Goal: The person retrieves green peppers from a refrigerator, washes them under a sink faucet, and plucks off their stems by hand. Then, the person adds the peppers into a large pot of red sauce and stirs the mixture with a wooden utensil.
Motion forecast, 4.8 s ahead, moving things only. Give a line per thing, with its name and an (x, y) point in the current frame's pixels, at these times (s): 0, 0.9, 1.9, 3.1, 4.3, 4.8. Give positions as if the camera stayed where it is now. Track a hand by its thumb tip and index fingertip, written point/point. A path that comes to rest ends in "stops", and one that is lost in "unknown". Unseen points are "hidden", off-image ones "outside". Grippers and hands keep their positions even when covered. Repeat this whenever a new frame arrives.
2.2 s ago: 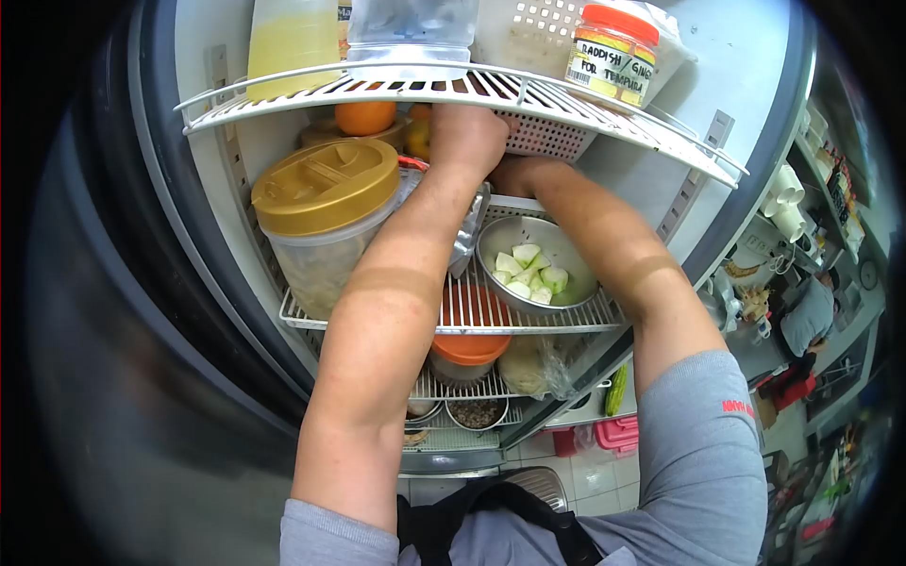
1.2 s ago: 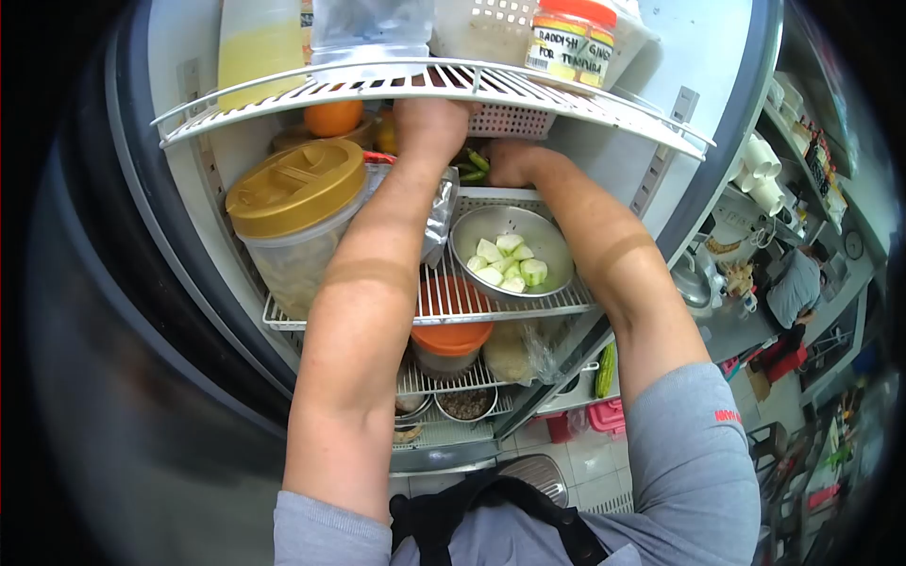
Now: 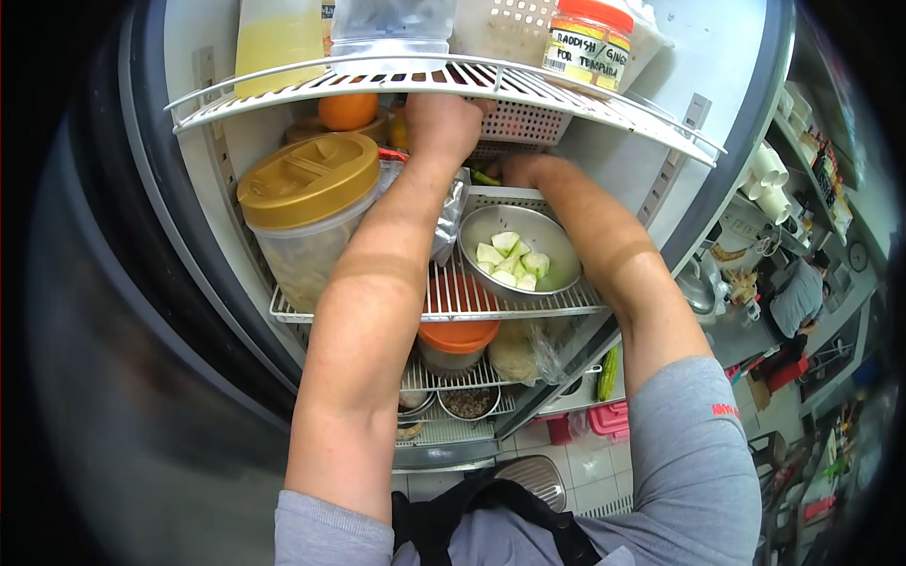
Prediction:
bunch of green peppers: (487, 174) (493, 176) (541, 149) (633, 411) (645, 539) (622, 546)
pink perforated plastic basket: (515, 122) (507, 121) (504, 122) (628, 266) hidden hidden
glass refrigerator door: (156, 410) (156, 410) (156, 410) (156, 410) outside (470, 407)
left hand: (487, 109)/(465, 88) (458, 76)/(448, 75) (474, 76)/(462, 67) (514, 327)/(520, 288) outside outside/(556, 563)
right hand: (498, 204)/(482, 183) (506, 200)/(511, 188) (548, 165)/(546, 134) (619, 419)/(626, 405) (634, 554)/(636, 540) (617, 558)/(616, 542)

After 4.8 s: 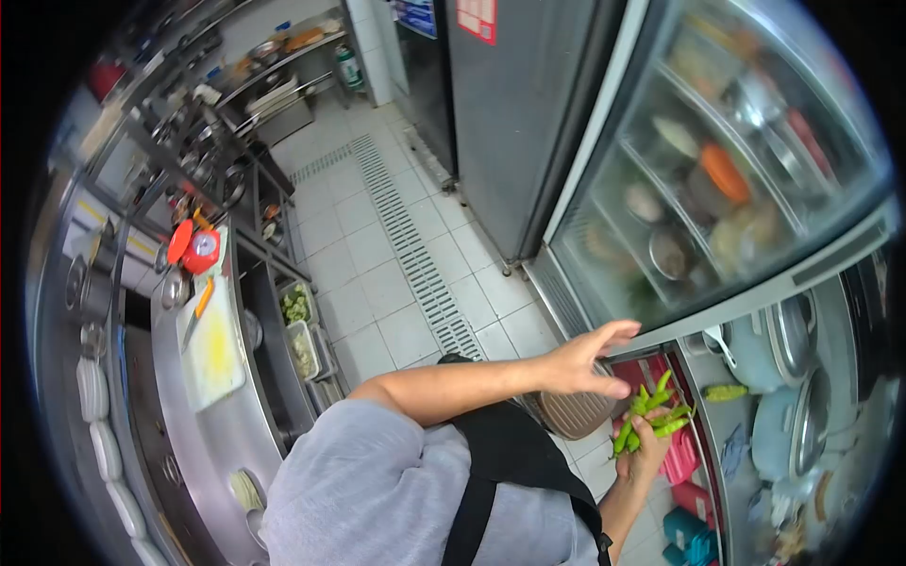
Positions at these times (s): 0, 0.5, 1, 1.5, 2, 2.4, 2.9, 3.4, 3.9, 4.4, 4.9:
bunch of green peppers: (647, 416) (436, 245) (358, 147) (334, 94) (286, 78) (283, 60) (248, 67) (232, 69) (216, 83) (201, 97) (198, 101)
glass refrigerator door: (701, 191) (669, 188) (669, 188) hidden hidden hidden hidden hidden hidden hidden hidden
left hand: (618, 396)/(632, 323) (417, 222)/(421, 208) (341, 137)/(348, 139) (294, 103)/(298, 106) (278, 77)/(282, 82) (282, 61)/(278, 63) (244, 68)/(244, 70) (222, 73)/(223, 74) (213, 81)/(214, 83) (199, 94)/(201, 97) (199, 99)/(200, 101)
right hand: (632, 418)/(647, 409) (424, 253)/(423, 242) (355, 152)/(359, 150) (327, 96)/(328, 98) (284, 79)/(285, 78) (282, 61)/(283, 60) (246, 68)/(246, 70) (238, 64)/(238, 67) (216, 83)/(215, 84) (203, 97)/(201, 95) (199, 101)/(199, 99)

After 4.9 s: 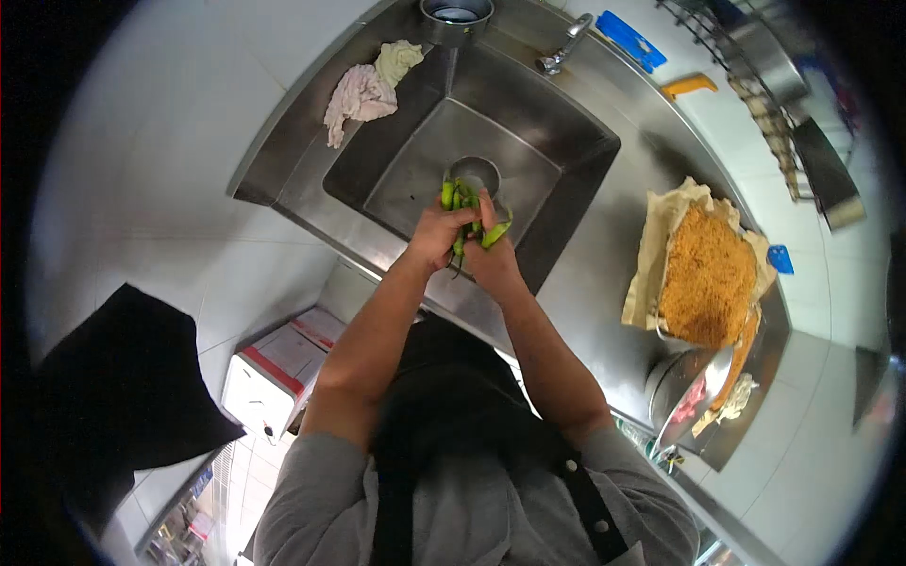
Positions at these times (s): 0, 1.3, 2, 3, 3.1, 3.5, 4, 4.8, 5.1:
bunch of green peppers: (464, 212) (506, 97) (489, 106) (515, 87) (523, 97) (521, 98) (507, 93) (493, 134) (510, 177)
left hand: (473, 212)/(471, 200) (511, 90)/(516, 96) (494, 90)/(493, 92) (512, 80)/(518, 86) (524, 78)/(530, 84) (519, 78)/(528, 92) (515, 93)/(518, 97) (499, 144)/(491, 139) (508, 194)/(498, 181)
right hand: (465, 238)/(480, 192) (522, 82)/(533, 89) (516, 88)/(527, 87) (515, 77)/(520, 71) (526, 77)/(536, 73) (521, 65)/(528, 72) (508, 74)/(503, 71) (518, 98)/(513, 109) (537, 172)/(540, 174)

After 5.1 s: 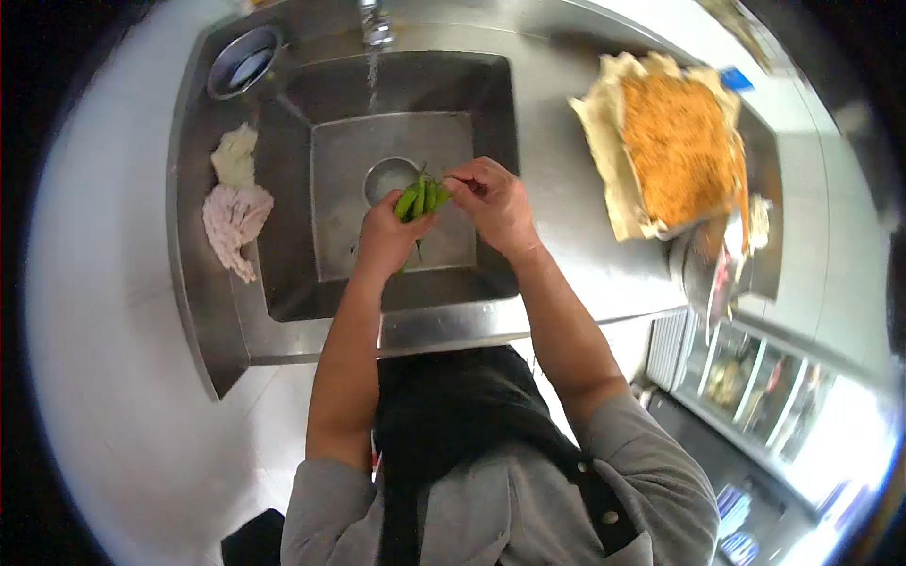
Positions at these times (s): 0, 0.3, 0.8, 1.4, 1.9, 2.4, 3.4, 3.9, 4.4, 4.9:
bunch of green peppers: (420, 200) (504, 267) (665, 396) (686, 461) (702, 470) (667, 509) (647, 560) outside outside outside
plucked pepper stems: hidden (576, 255) (657, 423) (677, 488) hidden hidden (638, 560) outside outside outside
left hand: (431, 215)/(413, 203) (511, 289)/(497, 269) (659, 403)/(670, 384) (681, 468)/(683, 461) (703, 475)/(697, 474) (668, 513)/(663, 510) (649, 562)/(645, 563) outside outside outside
right hand: (443, 181)/(448, 178) (584, 262)/(570, 270) (672, 403)/(666, 397) (683, 480)/(683, 476) (693, 483)/(693, 480) (666, 515)/(665, 513) (641, 559)/(640, 557) outside outside outside

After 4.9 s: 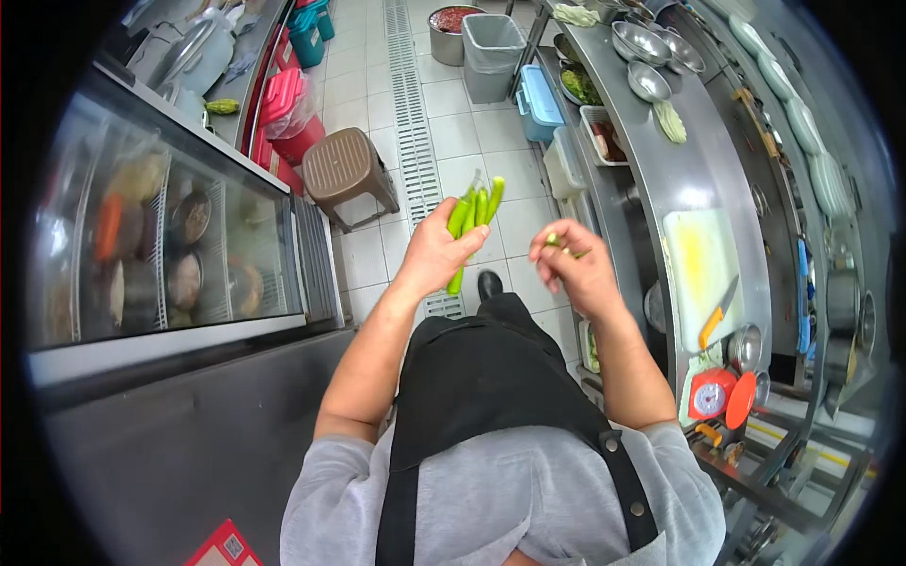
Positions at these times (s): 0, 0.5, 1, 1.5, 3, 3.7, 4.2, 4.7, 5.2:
bunch of green peppers: (470, 222) (463, 122) (457, 37) outside outside outside outside outside outside
plucked pepper stems: (555, 243) (507, 88) (475, 15) outside outside outside hidden hidden hidden
left hand: (480, 229)/(467, 221) (463, 131)/(449, 128) (459, 35)/(459, 45) outside outside outside outside outside outside
right hand: (539, 248)/(535, 240) (485, 111)/(478, 107) (470, 17)/(466, 22) outside outside outside outside outside outside

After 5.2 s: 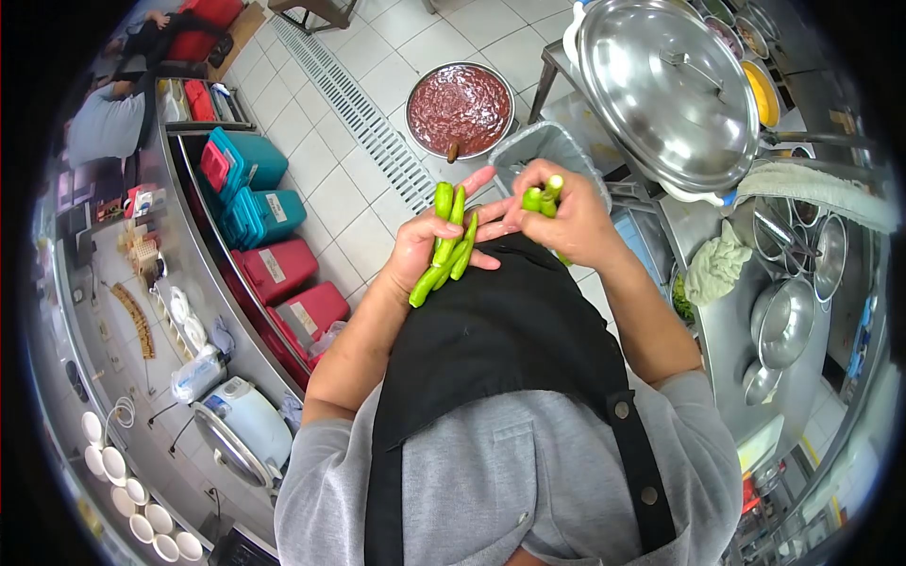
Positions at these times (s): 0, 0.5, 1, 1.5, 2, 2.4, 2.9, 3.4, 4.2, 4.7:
bunch of green peppers: (456, 241) (463, 234) (467, 234) (466, 229) (432, 210) (417, 210) (411, 187) (447, 141) (454, 110) (454, 110)
left hand: (453, 227)/(490, 172) (463, 246)/(484, 180) (475, 243)/(500, 226) (489, 224)/(502, 222) (447, 169)/(453, 166) (414, 166)/(420, 165) (400, 147)/(402, 150) (426, 107)/(428, 112) (388, 238)/(380, 231) (384, 242)/(378, 236)
right hand: (518, 212)/(519, 198) (480, 214)/(473, 194) (508, 223)/(501, 202) (535, 225)/(530, 222) (576, 198)/(581, 179) (571, 195)/(576, 190) (476, 166)/(487, 159) (443, 124)/(458, 119) (465, 127)/(467, 128) (483, 111)/(488, 109)

